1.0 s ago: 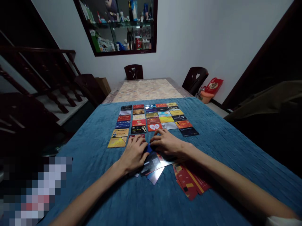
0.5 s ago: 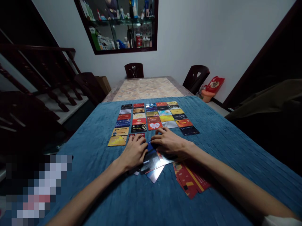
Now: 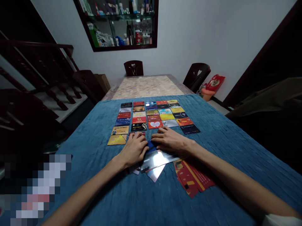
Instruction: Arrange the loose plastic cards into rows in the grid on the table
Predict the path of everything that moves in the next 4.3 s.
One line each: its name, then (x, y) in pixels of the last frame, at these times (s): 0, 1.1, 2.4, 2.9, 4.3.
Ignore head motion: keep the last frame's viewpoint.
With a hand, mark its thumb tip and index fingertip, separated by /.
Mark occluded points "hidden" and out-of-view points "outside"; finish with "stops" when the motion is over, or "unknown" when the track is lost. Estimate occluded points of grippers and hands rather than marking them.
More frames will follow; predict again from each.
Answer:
blue plastic card: (151, 147) (151, 143) (149, 138) (149, 137) (142, 134)
left hand: (149, 147)/(148, 147) (148, 145)/(147, 149) (140, 138)/(147, 136) (140, 137)/(146, 134) (134, 140)/(138, 129)
right hand: (155, 149)/(151, 142) (155, 141)/(153, 140) (155, 142)/(150, 134) (157, 138)/(150, 132) (150, 139)/(143, 128)

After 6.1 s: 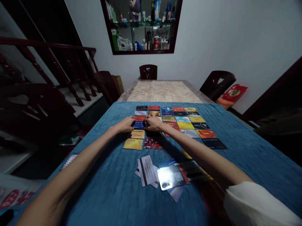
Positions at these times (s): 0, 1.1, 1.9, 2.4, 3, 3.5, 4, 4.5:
left hand: (132, 128)/(137, 125) (133, 128)/(135, 125) (133, 128)/(136, 124) (133, 128)/(135, 125) (150, 146)/(153, 143) (162, 168)/(166, 167) (166, 191)/(171, 176) (165, 181)/(170, 177)
right hand: (145, 129)/(144, 124) (144, 129)/(144, 125) (145, 128)/(144, 125) (148, 127)/(147, 124) (165, 143)/(164, 144) (175, 179)/(172, 170) (180, 188)/(171, 172) (179, 181)/(175, 174)

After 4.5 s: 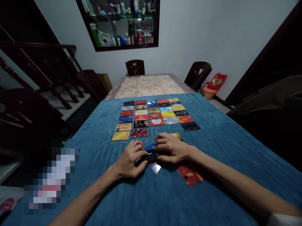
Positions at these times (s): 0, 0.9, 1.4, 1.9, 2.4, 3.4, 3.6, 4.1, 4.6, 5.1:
glossy dark navy card: (149, 157) (149, 145) (150, 143) (148, 140) (151, 140) (151, 142) (151, 141) (151, 145) hidden hidden
left hand: (146, 160)/(150, 157) (141, 147)/(147, 141) (141, 145)/(146, 139) (141, 145)/(146, 141) (141, 146)/(146, 141) (140, 144)/(146, 140) (142, 145)/(147, 143) (144, 147)/(147, 144) (145, 151)/(149, 151) (145, 150)/(149, 150)
right hand: (157, 158)/(156, 155) (157, 143)/(151, 140) (158, 144)/(152, 138) (157, 138)/(156, 139) (156, 134)/(155, 134) (158, 138)/(152, 132) (157, 136)/(153, 131) (154, 141)/(148, 140) (148, 149)/(147, 150) (150, 148)/(146, 147)

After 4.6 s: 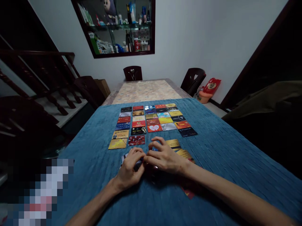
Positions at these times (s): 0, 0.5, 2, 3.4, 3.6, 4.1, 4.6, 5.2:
glossy dark navy card: hidden hidden (164, 153) (190, 130) stops
left hand: (143, 161)/(147, 161) (142, 159)/(146, 160) (153, 159)/(156, 145) (183, 136)/(182, 130) (183, 136)/(182, 130) (185, 136)/(182, 133) (184, 136)/(182, 133) (171, 136)/(172, 135)
right hand: (146, 159)/(144, 159) (148, 157)/(144, 156) (173, 153)/(165, 143) (195, 133)/(190, 126) (194, 133)/(189, 127) (195, 133)/(190, 129) stops

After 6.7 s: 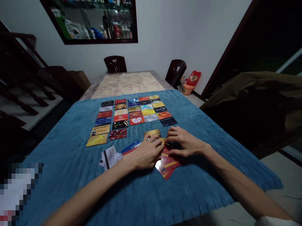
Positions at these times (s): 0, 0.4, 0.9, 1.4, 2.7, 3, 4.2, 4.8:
red card with gold stripe: (171, 155) (170, 153) (167, 143) (164, 139) (156, 134) (148, 133) (102, 112) (103, 115)
left hand: (162, 156)/(164, 151) (164, 156)/(162, 153) (160, 144)/(162, 144) (154, 141)/(162, 138) (147, 136)/(154, 129) (141, 139)/(145, 127) (96, 117)/(102, 111) (97, 119)/(102, 116)
right hand: (167, 153)/(167, 147) (168, 159)/(168, 150) (172, 146)/(166, 146) (170, 141)/(166, 140) (163, 137)/(158, 128) (156, 135)/(151, 127) (113, 114)/(111, 112) (111, 116)/(111, 115)

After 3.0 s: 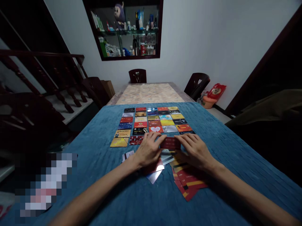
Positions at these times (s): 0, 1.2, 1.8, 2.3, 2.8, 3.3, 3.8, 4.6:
red card with gold stripe: (170, 143) (127, 116) (126, 119) stops
left hand: (161, 148)/(167, 136) (122, 121)/(126, 115) (121, 122)/(125, 119) (121, 123)/(125, 121) (121, 122)/(125, 123) (123, 123)/(126, 122) (121, 124)/(125, 122) (127, 151)/(135, 147)
right hand: (178, 146)/(173, 137) (135, 119)/(133, 117) (132, 121)/(132, 120) (132, 122)/(133, 121) (132, 122)/(132, 121) (132, 122)/(132, 121) (133, 123)/(132, 121) (129, 163)/(133, 155)

